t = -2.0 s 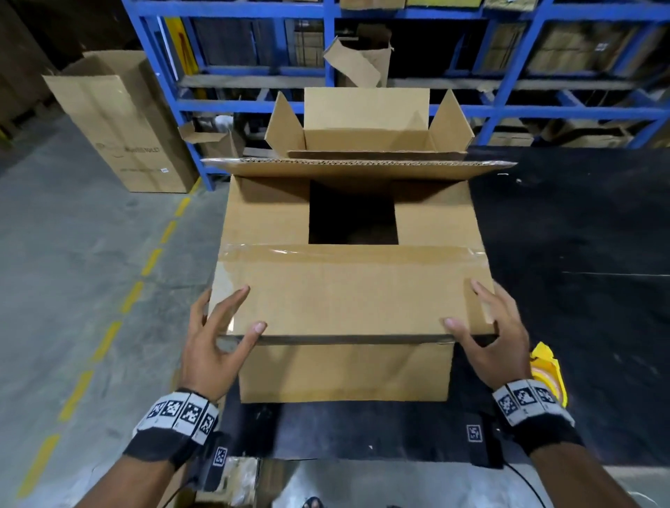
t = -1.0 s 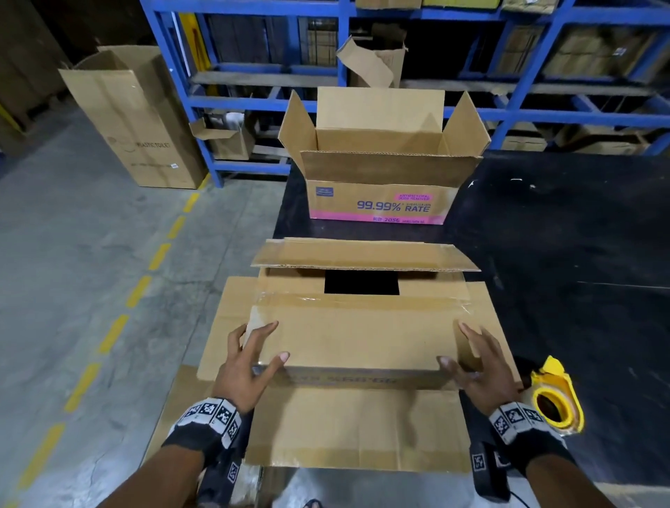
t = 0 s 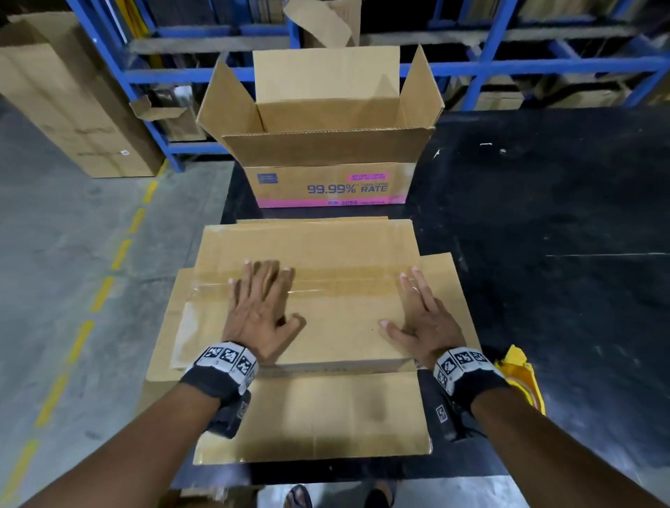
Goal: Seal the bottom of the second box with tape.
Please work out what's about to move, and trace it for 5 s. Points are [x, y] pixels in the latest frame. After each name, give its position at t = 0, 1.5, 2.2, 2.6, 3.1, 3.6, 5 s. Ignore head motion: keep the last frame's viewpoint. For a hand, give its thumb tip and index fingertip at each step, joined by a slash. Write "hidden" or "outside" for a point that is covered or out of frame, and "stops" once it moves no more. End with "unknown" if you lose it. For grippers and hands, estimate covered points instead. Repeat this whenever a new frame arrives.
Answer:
brown cardboard box: [312, 314] [337, 313] stops
yellow tape dispenser: [520, 379] [378, 239] [246, 251] [219, 234] [238, 264] [240, 264] [333, 258]
left hand: [297, 317]/[285, 269] [308, 233]/[314, 215] [211, 252]/[210, 236] [165, 241]/[157, 227] [183, 279]/[178, 270] [180, 287]/[175, 280] [228, 314]/[227, 265]
right hand: [383, 322]/[404, 274] [388, 271]/[391, 231] [263, 284]/[252, 227] [247, 265]/[217, 207] [253, 286]/[226, 248] [254, 281]/[228, 248] [344, 280]/[316, 247]

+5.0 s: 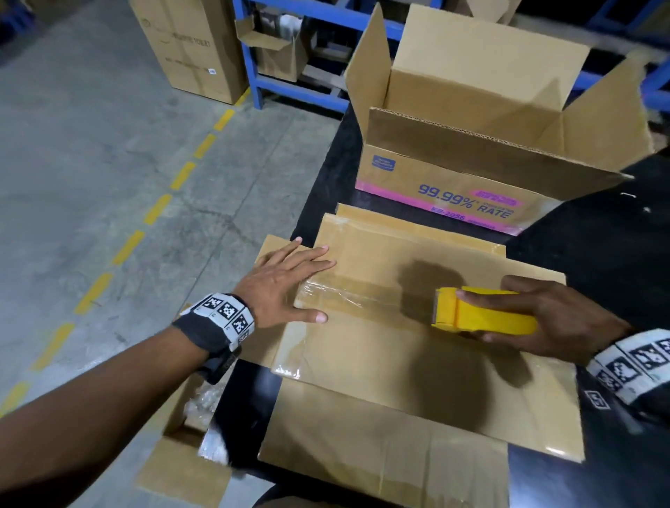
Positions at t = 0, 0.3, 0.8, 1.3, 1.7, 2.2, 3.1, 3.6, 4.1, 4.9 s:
yellow tape dispenser: [482, 311] [512, 323] [638, 356] outside outside outside outside [669, 345] outside [662, 338]
left hand: [326, 318]/[333, 260] [392, 340]/[396, 271] [422, 355]/[436, 279] [480, 378]/[487, 290] [485, 378]/[493, 290] [492, 382]/[500, 290] [534, 350]/[503, 284] [643, 272]/[643, 273] [631, 295]/[651, 285] [570, 243]/[586, 237]
right hand: [483, 339]/[457, 285] [512, 347]/[489, 296] [642, 389]/[615, 332] outside outside/[654, 343] outside/[668, 350] outside [637, 357]/outside [643, 371]/outside [617, 341]/outside

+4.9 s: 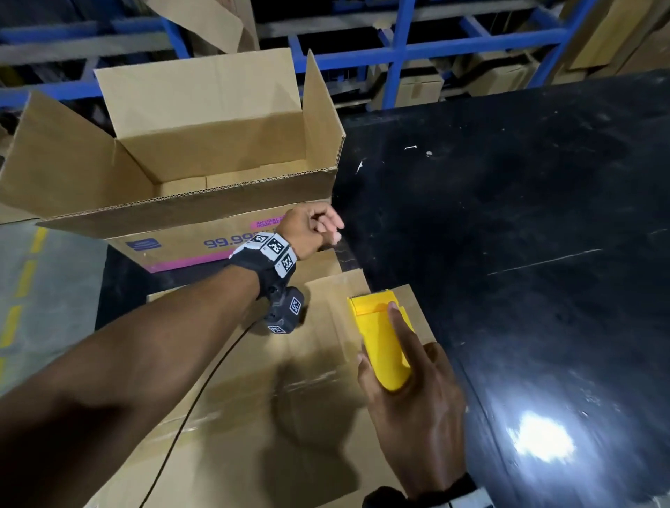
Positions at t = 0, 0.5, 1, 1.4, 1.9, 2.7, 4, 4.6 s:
brown cardboard box: [262, 403] [262, 403] [262, 403] [262, 403] [262, 403] [262, 403] [262, 403] [254, 424]
yellow tape dispenser: [382, 337] [381, 343] [380, 336] [379, 337] [379, 343] [443, 494] outside [195, 442]
left hand: [337, 243]/[341, 234] [349, 246]/[352, 230] [341, 254]/[348, 239] [341, 265]/[350, 251] [332, 264]/[344, 254] [343, 404]/[358, 297] outside/[405, 395] outside/[108, 439]
right hand: [353, 360]/[391, 301] [352, 364]/[385, 311] [357, 356]/[388, 304] [354, 359]/[387, 309] [362, 355]/[391, 307] outside/[442, 450] outside [190, 485]/[219, 400]

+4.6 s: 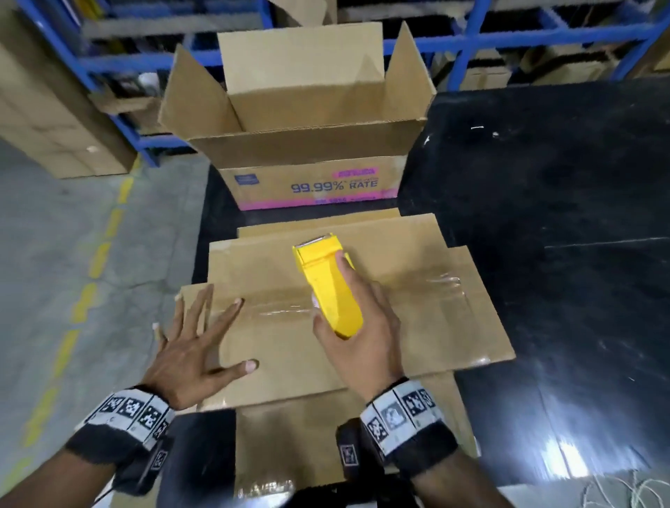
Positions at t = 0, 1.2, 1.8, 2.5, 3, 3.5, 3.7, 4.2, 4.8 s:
brown cardboard box: [335, 325] [420, 304] stops
yellow tape dispenser: [330, 285] [317, 278] [313, 284] [315, 285] [315, 295] [315, 297] [315, 299] [347, 410] [366, 500]
left hand: [257, 364]/[242, 298] [295, 239]/[306, 224] [289, 210]/[289, 197] [309, 231]/[309, 213] [306, 240]/[307, 230] [294, 261]/[321, 244] [297, 262]/[320, 244] [296, 263]/[323, 246] [295, 261]/[326, 249]
right hand: [322, 316]/[351, 256] [312, 309]/[330, 256] [299, 313]/[323, 251] [299, 310]/[322, 251] [300, 320]/[321, 265] [301, 319]/[323, 266] [302, 319]/[324, 267] [318, 443]/[346, 375] outside/[371, 465]

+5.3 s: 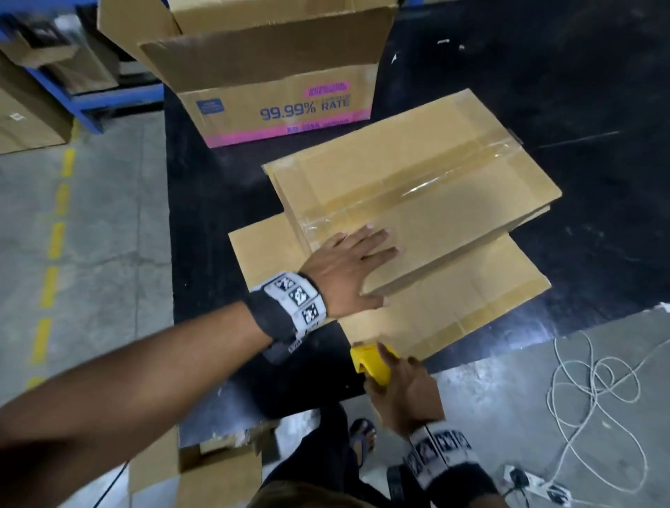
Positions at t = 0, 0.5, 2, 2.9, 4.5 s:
brown cardboard box: [403, 209] [355, 224] [365, 220] [355, 231] [362, 252]
yellow tape dispenser: [375, 361] [432, 261] [563, 249] hidden [565, 260]
left hand: [387, 296]/[400, 245] [301, 299]/[325, 241] [524, 219]/[493, 165] [291, 176]/[232, 148] [267, 289]/[185, 216]
right hand: [366, 368]/[378, 334] [434, 277]/[448, 227] [568, 208]/[587, 187] [394, 163]/[420, 114] [487, 240]/[506, 138]

